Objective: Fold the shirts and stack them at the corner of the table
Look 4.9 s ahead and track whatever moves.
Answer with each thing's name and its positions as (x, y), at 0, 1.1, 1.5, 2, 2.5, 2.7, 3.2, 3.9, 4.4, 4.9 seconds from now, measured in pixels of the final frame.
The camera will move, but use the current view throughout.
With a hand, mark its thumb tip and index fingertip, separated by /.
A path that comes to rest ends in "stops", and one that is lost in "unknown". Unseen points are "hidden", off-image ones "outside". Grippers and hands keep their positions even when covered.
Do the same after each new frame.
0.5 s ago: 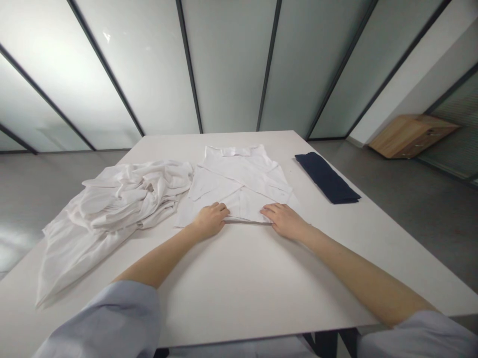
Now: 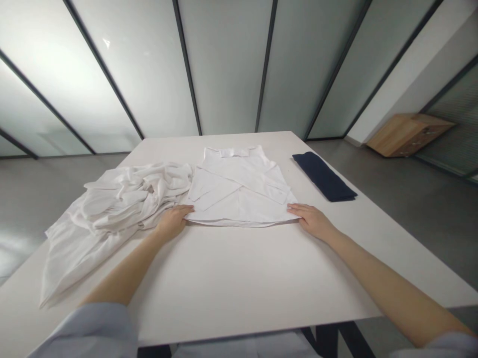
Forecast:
white shirt: (239, 189) (241, 207) (241, 206) (241, 187) (240, 188) (240, 187) (240, 196) (235, 194) (247, 207) (247, 206)
left hand: (181, 220)/(194, 211) (198, 186)/(196, 172) (221, 221)/(215, 205) (233, 196)/(227, 187) (216, 199)/(207, 189) (216, 199)/(208, 189) (220, 200)/(210, 196) (224, 202)/(215, 194) (218, 194)/(216, 194) (228, 194)/(220, 192)
right hand: (302, 218)/(285, 213) (276, 171)/(284, 163) (254, 213)/(254, 200) (244, 191)/(246, 183) (266, 196)/(270, 187) (267, 197)/(270, 188) (273, 193)/(272, 186) (261, 197)/(261, 199) (272, 193)/(275, 192) (269, 188)/(269, 189)

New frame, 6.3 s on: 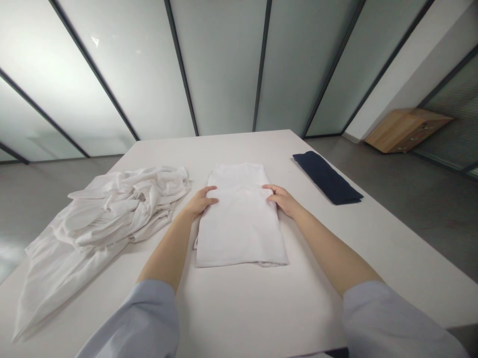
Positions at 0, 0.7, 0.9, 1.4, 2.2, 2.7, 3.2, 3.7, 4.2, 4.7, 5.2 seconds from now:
white shirt: (240, 212) (239, 208) (238, 193) (236, 179) (236, 189) (236, 193) (236, 194) stops
left hand: (219, 200)/(217, 188) (212, 193)/(211, 190) (208, 175)/(207, 172) (206, 202)/(211, 195) (203, 210)/(212, 198) (204, 212)/(214, 199) (205, 206)/(212, 198) (207, 198)/(207, 202) (207, 195)/(206, 198) (202, 196)/(202, 202) (202, 198)/(202, 198)
right hand: (268, 200)/(260, 188) (270, 188)/(265, 186) (269, 169)/(267, 166) (269, 196)/(263, 192) (268, 204)/(260, 190) (264, 206)/(259, 196) (263, 208)/(260, 199) (264, 197)/(263, 200) (265, 195)/(269, 199) (265, 197)/(271, 202) (267, 197)/(266, 185)

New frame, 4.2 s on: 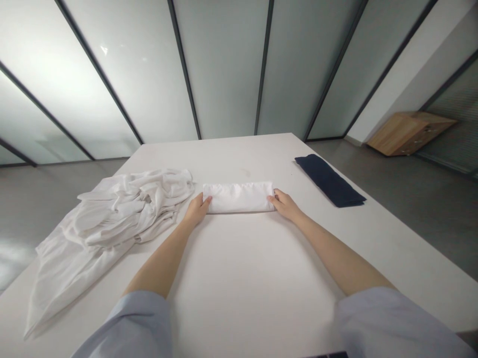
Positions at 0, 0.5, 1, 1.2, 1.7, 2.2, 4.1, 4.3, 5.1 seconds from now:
white shirt: (238, 198) (238, 199) (238, 199) (237, 199) (241, 200) (246, 199) (329, 166) (329, 168) (330, 174)
left hand: (210, 197)/(209, 200) (205, 198)/(205, 204) (205, 200)/(205, 200) (205, 200)/(205, 198) (221, 210)/(211, 191) (205, 195)/(201, 189) (204, 197)/(201, 192) (205, 198)/(201, 194) (210, 202)/(209, 197)
right hand: (268, 198)/(272, 201) (268, 199)/(274, 204) (269, 199)/(268, 187) (269, 200)/(268, 185) (271, 205)/(262, 194) (264, 198)/(265, 193) (331, 155)/(340, 159) unknown

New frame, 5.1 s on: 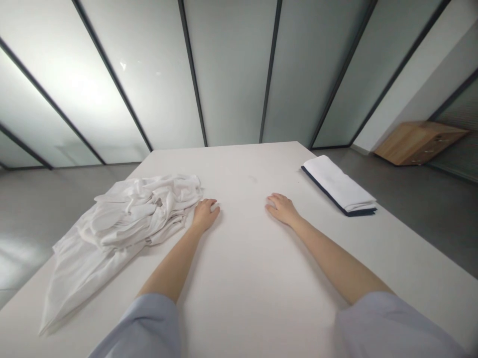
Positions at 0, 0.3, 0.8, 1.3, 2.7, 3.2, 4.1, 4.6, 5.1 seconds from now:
white long-sleeved shirt: (140, 209) (140, 209) (140, 209) (140, 209) (251, 193) (254, 196) (259, 228) (255, 221) (255, 224)
left hand: (217, 207)/(216, 202) (218, 208)/(217, 203) (217, 210)/(218, 206) (213, 206)/(214, 202) (251, 206)/(245, 200) (238, 224)/(243, 215) (242, 221)/(240, 202) (237, 211)/(231, 201) (231, 207)/(234, 199)
right hand: (267, 206)/(266, 199) (269, 206)/(267, 200) (269, 207)/(267, 201) (269, 207)/(267, 200) (301, 189)/(301, 182) (278, 201)/(281, 197) (268, 207)/(266, 197) (270, 211)/(277, 208) (273, 208)/(271, 206)

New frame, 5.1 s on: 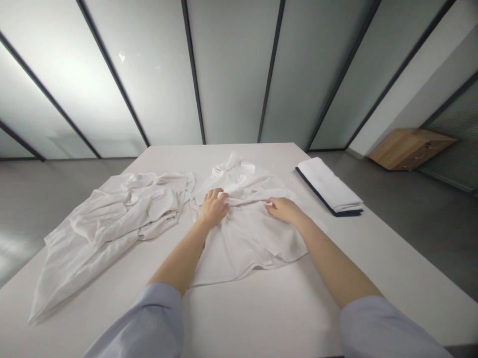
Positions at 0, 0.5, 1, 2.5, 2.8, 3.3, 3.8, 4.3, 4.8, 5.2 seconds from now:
white long-sleeved shirt: (248, 222) (243, 222) (241, 221) (241, 225) (243, 225) (240, 224) (237, 226) (236, 226) (250, 225) (248, 222)
left hand: (225, 205)/(229, 197) (201, 190)/(204, 194) (199, 192)/(200, 197) (204, 194)/(206, 190) (200, 192)/(193, 180) (207, 194)/(192, 181) (195, 188)/(190, 184) (190, 190)/(194, 189) (189, 182)/(176, 174) (225, 214)/(219, 203)
right hand: (266, 208)/(265, 205) (266, 207)/(263, 205) (265, 199)/(262, 195) (239, 203)/(240, 196) (255, 190)/(257, 202) (242, 187)/(234, 184) (241, 196)/(239, 187) (249, 179)/(246, 183) unknown

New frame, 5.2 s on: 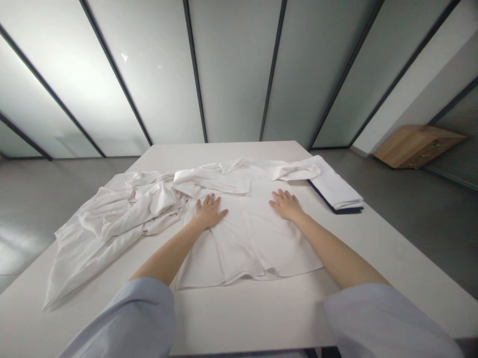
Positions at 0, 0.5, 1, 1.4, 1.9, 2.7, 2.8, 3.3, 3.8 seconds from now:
white long-sleeved shirt: (248, 219) (244, 220) (245, 225) (245, 244) (244, 242) (244, 241) (244, 242) (243, 243) hidden
left hand: (226, 210)/(220, 200) (219, 211)/(213, 199) (218, 203)/(212, 192) (219, 209)/(212, 201) (226, 200)/(225, 197) (227, 199)/(226, 196) (229, 199)/(226, 196) (228, 208)/(234, 199) unknown
right hand: (270, 203)/(272, 194) (266, 209)/(273, 199) (265, 201)/(268, 193) (269, 211)/(272, 204) (255, 180)/(254, 166) (247, 186)/(244, 178) (252, 196)/(249, 189) (263, 208)/(264, 198) (262, 207)/(263, 198)

